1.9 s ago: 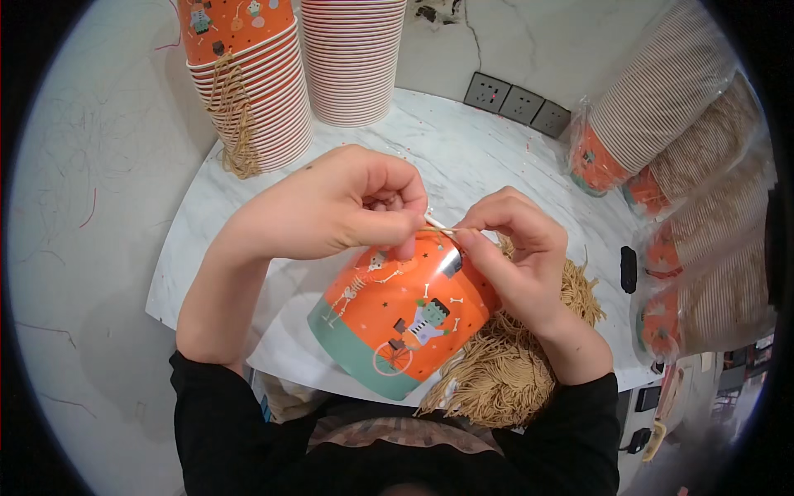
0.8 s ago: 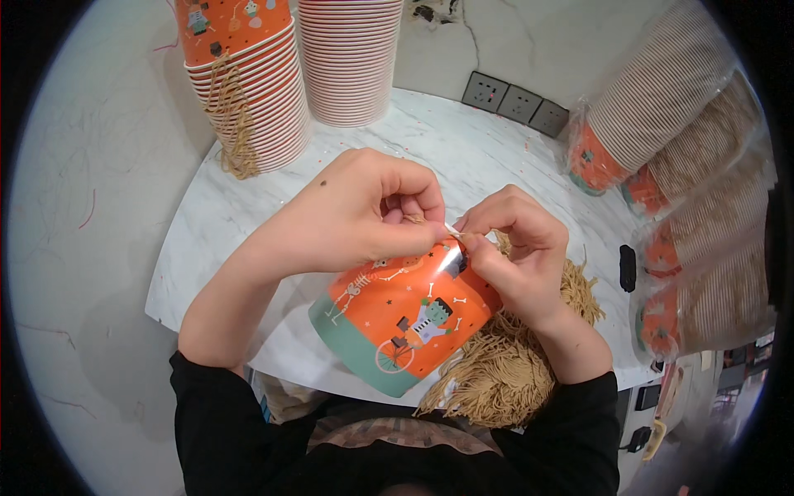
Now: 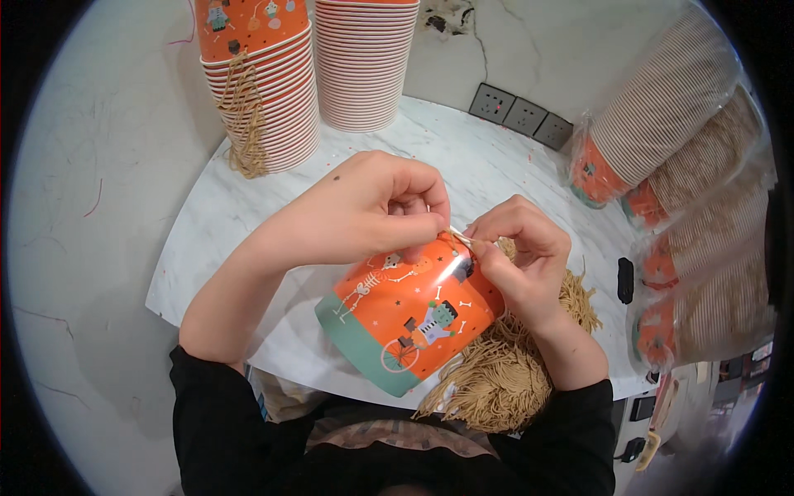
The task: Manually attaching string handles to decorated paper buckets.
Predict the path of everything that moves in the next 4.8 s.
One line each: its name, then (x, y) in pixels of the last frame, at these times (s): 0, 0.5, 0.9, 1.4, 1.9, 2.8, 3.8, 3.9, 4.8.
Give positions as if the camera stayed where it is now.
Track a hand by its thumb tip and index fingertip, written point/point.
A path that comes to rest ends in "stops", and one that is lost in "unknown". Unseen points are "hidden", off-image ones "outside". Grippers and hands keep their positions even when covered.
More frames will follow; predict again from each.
orange decorated paper bucket: (408, 314) (409, 317) (414, 329) (405, 319) (409, 323) (417, 323) (417, 336) (420, 337) (409, 306)
tan string handle: (459, 238) hidden hidden hidden (460, 237) (452, 252) hidden hidden (450, 209)
left hand: (433, 224)/(430, 229) (461, 227)/(466, 225) (464, 246)/(473, 239) (483, 228)/(480, 192) (476, 207)/(455, 174) (463, 209)/(435, 176) (480, 242)/(467, 204) (480, 241)/(467, 204) (456, 164)/(437, 133)
right hand: (482, 249)/(480, 245) (469, 243)/(475, 228) (478, 256)/(488, 243) (465, 259)/(470, 240) (469, 258)/(471, 246) (476, 256)/(484, 241) (457, 261)/(473, 248) (459, 256)/(480, 244) (453, 249)/(464, 237)

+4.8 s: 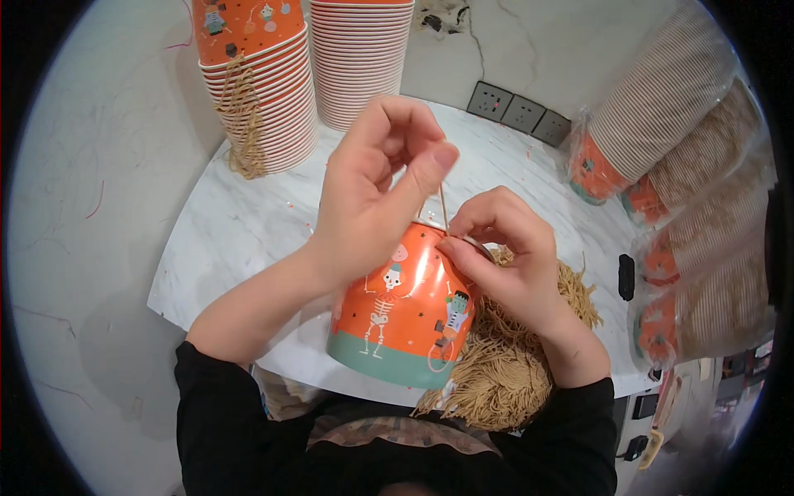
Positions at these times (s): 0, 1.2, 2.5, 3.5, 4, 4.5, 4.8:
orange decorated paper bucket: (403, 304) (443, 188) outside outside (254, 4) outside outside
tan string handle: (443, 206) (464, 118) hidden hidden hidden hidden hidden
stack of orange paper buckets: (360, 62) (360, 62) (360, 62) (360, 62) (360, 62) (360, 62) (378, 55)
left hand: (447, 161)/(428, 130) (366, 234)/(360, 165) unknown
right hand: (448, 246)/(459, 234) (528, 164)/(508, 162) (431, 214)/(427, 214) (427, 224)/(425, 221) (424, 226)/(423, 222) stops

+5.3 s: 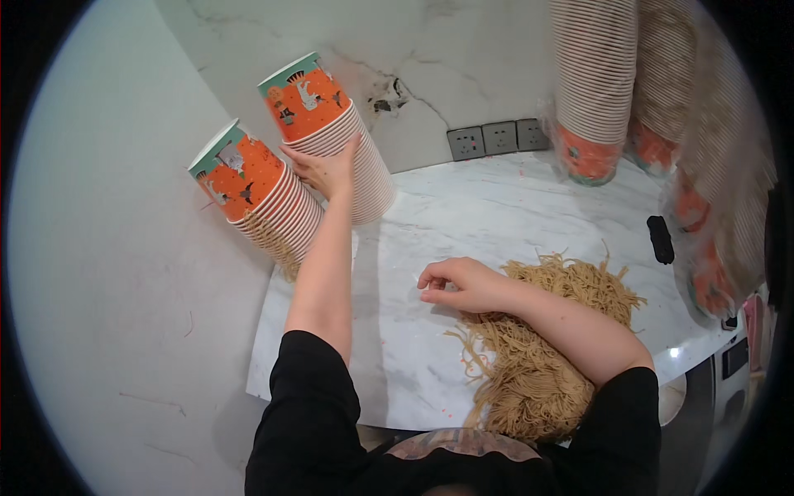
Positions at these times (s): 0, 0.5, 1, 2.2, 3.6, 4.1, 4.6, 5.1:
stack of orange paper buckets: (309, 105) (309, 105) (311, 98) (317, 96) (286, 62) (407, 69) (462, 134) (491, 133)
left hand: (359, 139)/(278, 151) (357, 132)/(278, 144) (360, 129)/(280, 143) (302, 132)/(309, 141) (325, 103)/(269, 95) (457, 134)/(388, 83) (481, 170)/(452, 149) (484, 170)/(460, 144)
right hand: (426, 300)/(424, 289) (429, 304)/(427, 289) (431, 287)/(426, 273) (370, 110)/(359, 116) (339, 98)/(371, 49) (484, 47)/(490, 43) (498, 79)/(503, 111) (535, 68)/(529, 90)

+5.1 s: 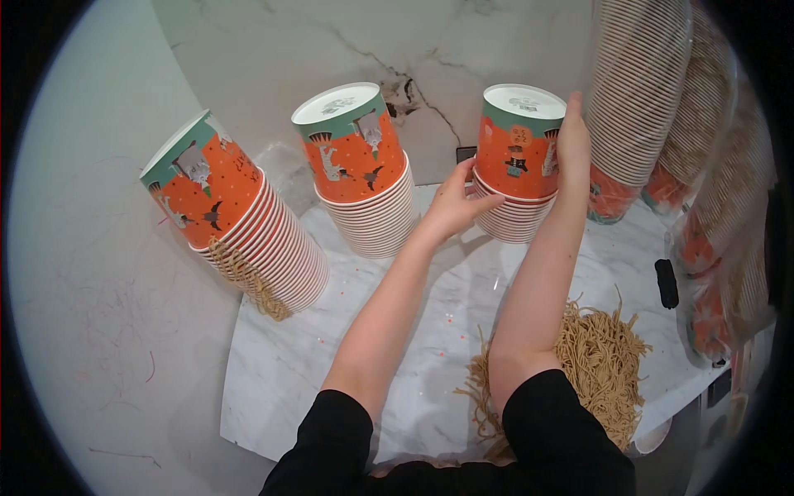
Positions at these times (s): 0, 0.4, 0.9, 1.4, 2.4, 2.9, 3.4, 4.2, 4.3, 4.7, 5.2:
stack of orange paper buckets: (356, 174) (356, 174) (363, 173) (395, 163) (449, 182) stops
stack of orange paper buckets: (519, 161) (519, 167) (544, 170) stops
orange decorated paper bucket: (349, 145) (349, 145) (354, 144) (388, 134) (361, 69) (145, 230) (169, 410) (240, 360) (242, 359) (239, 364) (236, 366)
orange decorated paper bucket: hidden hidden hidden hidden (394, 138) (306, 192) (207, 374) (345, 285) (365, 299) (371, 304) (371, 304)
left hand: (502, 201)/(472, 165) (352, 117)/(353, 109) (294, 129)/(285, 138) (344, 121)/(363, 138) (436, 133)/(316, 77) (209, 299)/(175, 243) (202, 452)/(215, 394) (221, 406)/(264, 364) (221, 401)/(273, 358) (221, 409)/(273, 355) (218, 409)/(260, 348)
right hand: (573, 94)/(554, 114) (511, 109)/(553, 79) (545, 98)/(576, 62) (417, 109)/(439, 119) (461, 37)/(470, 8) (319, 149)/(387, 12) (229, 482)/(183, 422) (390, 335)/(368, 330) (409, 340)/(386, 335) (534, 259)/(536, 229) (602, 362)/(606, 351)

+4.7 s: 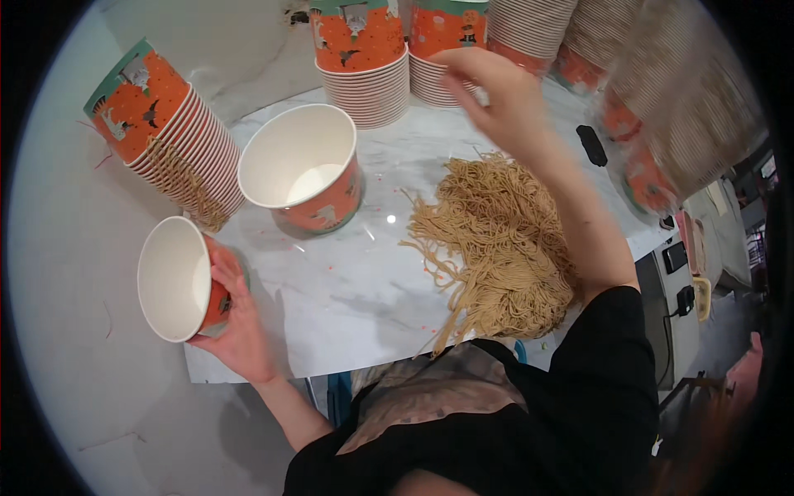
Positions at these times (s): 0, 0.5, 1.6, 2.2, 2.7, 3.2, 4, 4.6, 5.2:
tan string handle: hidden hidden hidden (518, 169) (420, 220) (306, 281) (315, 223) (326, 169) (309, 194)
left hand: (178, 336)/(217, 256) (176, 339)/(204, 252) (200, 318)/(219, 254) (210, 310)/(232, 259) (277, 290)/(261, 239) (282, 287)/(290, 295) (290, 201)/(287, 239) (292, 224)/(288, 182) (313, 223)/(302, 182)
right hand: (444, 83)/(440, 58) (541, 199)/(543, 191) (525, 169)/(530, 168) (515, 149)/(520, 161) (302, 285)/(323, 276) (330, 279)/(314, 258) (308, 225)/(305, 213) (327, 175)/(323, 167) (328, 201)/(318, 188)

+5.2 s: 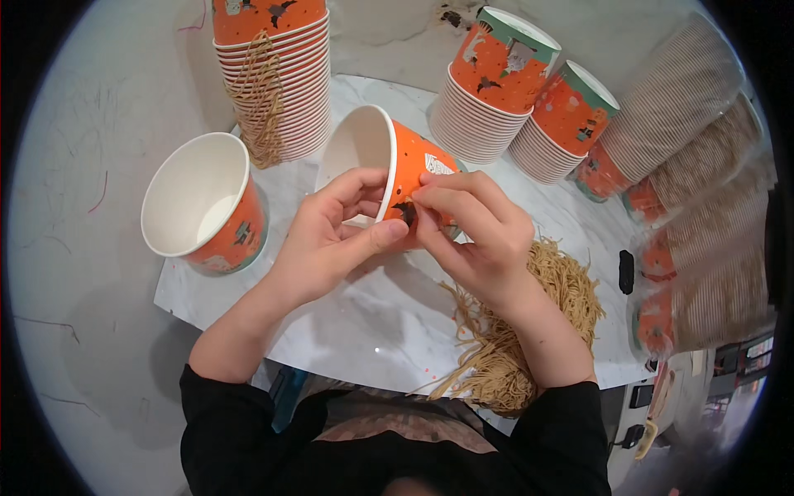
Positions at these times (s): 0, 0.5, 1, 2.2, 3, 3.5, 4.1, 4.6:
orange decorated paper bucket: (391, 171) (398, 184) (397, 185) (402, 319) (433, 308) (421, 305) (426, 316) (423, 314)
tan string handle: (411, 197) (411, 198) hidden (456, 245) (465, 213) (479, 199) (462, 186) (461, 181)
left hand: (398, 228)/(401, 178) (412, 245)/(410, 185) (408, 242)/(410, 195) (407, 225)/(425, 220) (465, 189)/(471, 203) (459, 190)/(466, 208) (463, 199)/(471, 219) (451, 200)/(470, 208)
right hand: (423, 214)/(426, 198) (434, 218)/(426, 199) (435, 235)/(434, 205) (439, 260)/(437, 242) (486, 170)/(483, 168) (519, 224)/(530, 222) (480, 194)/(463, 165) (473, 187)/(470, 175)

